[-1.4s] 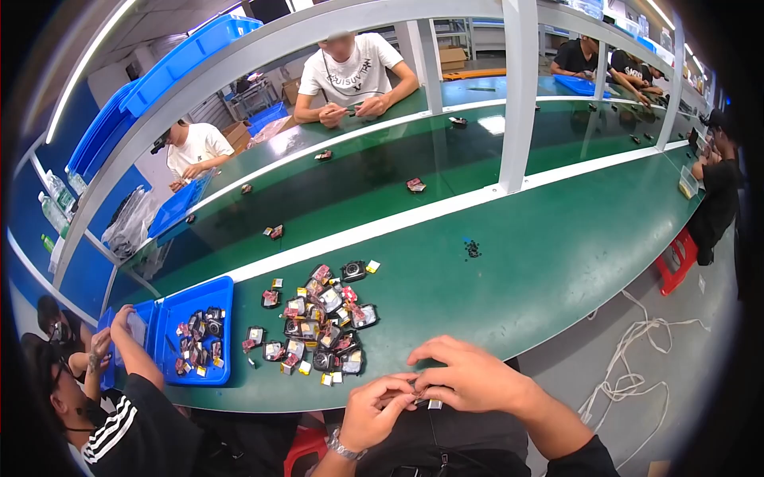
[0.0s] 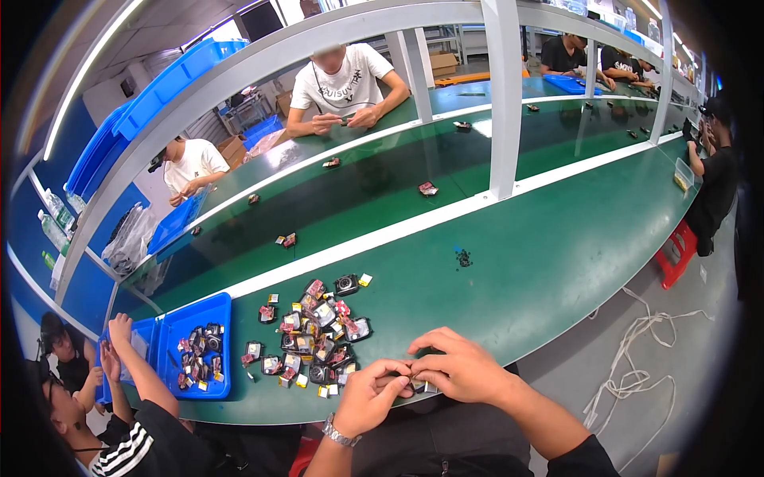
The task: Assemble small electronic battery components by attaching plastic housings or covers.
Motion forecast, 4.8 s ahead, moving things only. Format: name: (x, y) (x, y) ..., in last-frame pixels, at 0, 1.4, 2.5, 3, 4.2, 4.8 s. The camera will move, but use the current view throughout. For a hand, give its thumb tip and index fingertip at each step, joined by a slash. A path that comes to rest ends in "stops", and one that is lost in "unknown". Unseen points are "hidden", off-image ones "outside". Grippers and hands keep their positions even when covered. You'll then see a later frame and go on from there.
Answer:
black camera housing with circuit board and battery: (417, 383) (413, 384) (410, 382) (416, 396) (428, 408) (428, 414)
left hand: (404, 380)/(407, 373) (402, 391)/(403, 384) (403, 382)/(399, 366) (408, 403)/(409, 381) (415, 420)/(416, 404) (414, 416)/(414, 405)
right hand: (419, 379)/(415, 372) (420, 385)/(416, 381) (420, 397)/(414, 392) (425, 405)/(421, 399) (433, 433)/(434, 423) (433, 416)/(430, 407)

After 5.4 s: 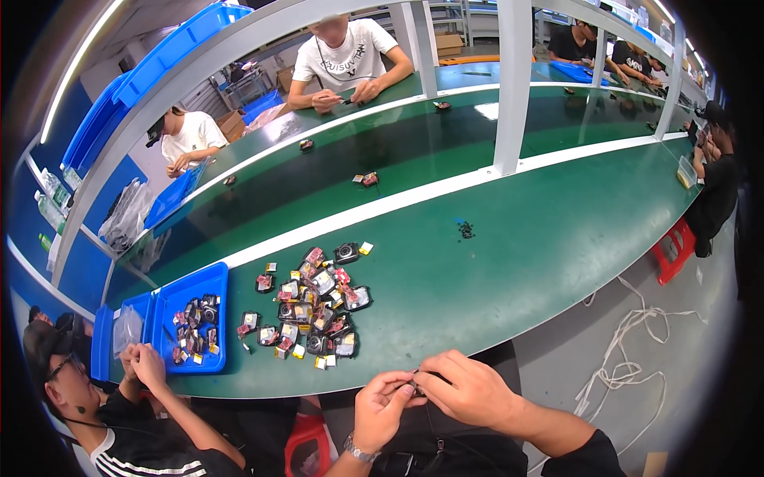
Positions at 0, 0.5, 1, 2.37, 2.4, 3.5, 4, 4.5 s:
right hand: (432, 388)/(422, 373) (428, 383)/(431, 376) (437, 382)/(433, 368) (445, 394)/(442, 389) (445, 394)/(441, 388) (427, 392)/(424, 384) (426, 393)/(422, 387) (428, 397)/(428, 392)

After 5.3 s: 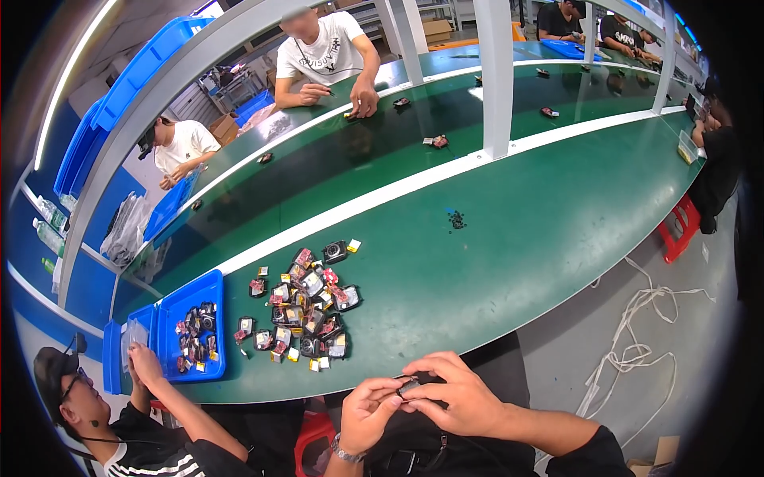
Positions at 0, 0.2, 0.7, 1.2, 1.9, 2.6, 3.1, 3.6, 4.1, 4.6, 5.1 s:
black camera housing with circuit board and battery: (409, 389) (408, 389) (409, 389) (413, 386) (418, 347) (420, 350) (424, 350) (422, 336) stops
left hand: (395, 398)/(396, 382) (394, 399)/(395, 383) (396, 398)/(397, 385) (397, 398)/(399, 383) (400, 354)/(401, 345) (401, 355)/(401, 346) (391, 352)/(394, 348) (374, 359)/(381, 362) (376, 361)/(383, 363) (395, 385)/(394, 380) (353, 411)/(358, 419)
right hand: (413, 405)/(408, 394) (413, 406)/(406, 395) (411, 406)/(408, 395) (415, 404)/(410, 395) (419, 359)/(412, 351) (419, 360)/(411, 350) (420, 357)/(412, 348) (463, 257)/(465, 243) (468, 222)/(467, 222) (479, 246)/(481, 248) (482, 264)/(483, 267)

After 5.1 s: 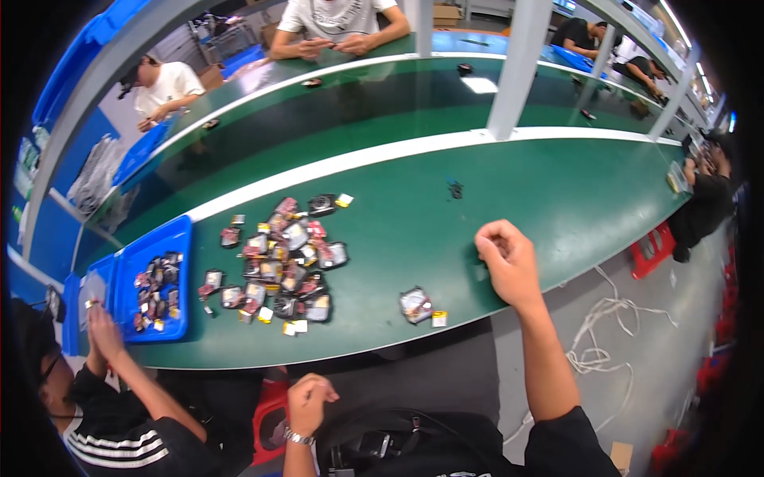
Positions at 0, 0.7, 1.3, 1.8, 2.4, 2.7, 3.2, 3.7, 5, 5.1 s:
left hand: (323, 382)/(329, 391) (280, 380)/(280, 393) (268, 380)/(271, 388) (221, 379)/(225, 378) (286, 395)/(286, 395) (284, 386)/(285, 386) (333, 382)/(329, 377) (383, 387)/(378, 381) (381, 330)/(384, 320) (382, 330)/(383, 320)
right hand: (478, 238)/(479, 242) (485, 237)/(485, 239) (491, 234)/(493, 240) (491, 234)/(492, 239) (485, 236)/(485, 239) (482, 241)/(483, 244) (415, 355)/(410, 351) (384, 385)/(376, 386) (403, 330)/(405, 324) (403, 330)/(405, 324)

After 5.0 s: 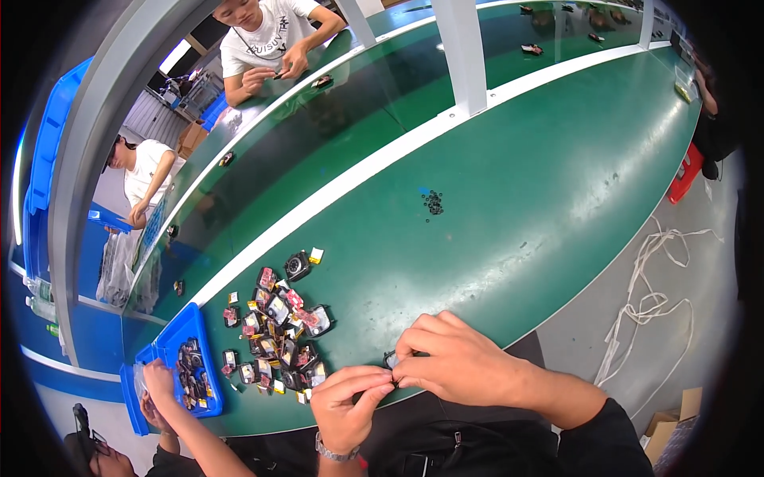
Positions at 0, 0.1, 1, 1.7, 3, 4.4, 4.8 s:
black camera housing with circuit board and battery: (395, 364) (395, 364) (392, 361) (392, 364) (393, 390) (391, 406) (392, 405)
left hand: (388, 383)/(387, 374) (389, 383)/(387, 375) (393, 386)/(388, 379) (390, 382)/(387, 378) (389, 382)/(387, 362) (379, 406)/(380, 380) (381, 406)/(383, 383)
right hand: (405, 385)/(406, 380) (405, 386)/(406, 380) (405, 385)/(407, 378) (404, 386)/(405, 377) (409, 398)/(408, 390) (397, 415)/(397, 404) (398, 415)/(393, 408)

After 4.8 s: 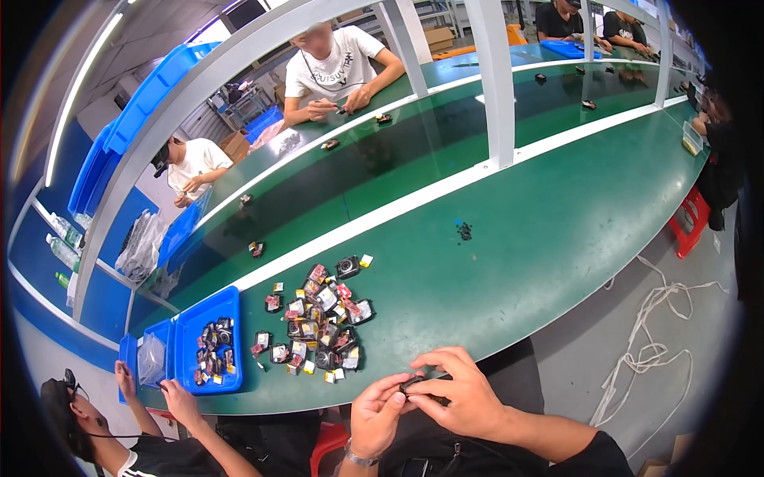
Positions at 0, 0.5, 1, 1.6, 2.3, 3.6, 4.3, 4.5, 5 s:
black camera housing with circuit board and battery: (413, 385) (413, 387) (415, 387) (413, 386) (414, 385) (417, 384) (358, 192) (368, 193) (365, 189)
left hand: (398, 394)/(402, 375) (400, 396)/(401, 378) (401, 397)/(400, 379) (402, 391)/(403, 373) (404, 392)/(406, 373) (411, 392)/(406, 374) (355, 192)/(355, 187) (364, 191)/(360, 182) (359, 385)/(354, 369)
right hand: (415, 398)/(412, 389) (415, 402)/(412, 391) (415, 401)/(409, 392) (425, 391)/(418, 382) (429, 393)/(424, 383) (421, 387)/(419, 375) (460, 316)/(463, 311) (463, 314)/(466, 311) (387, 321)/(380, 285)

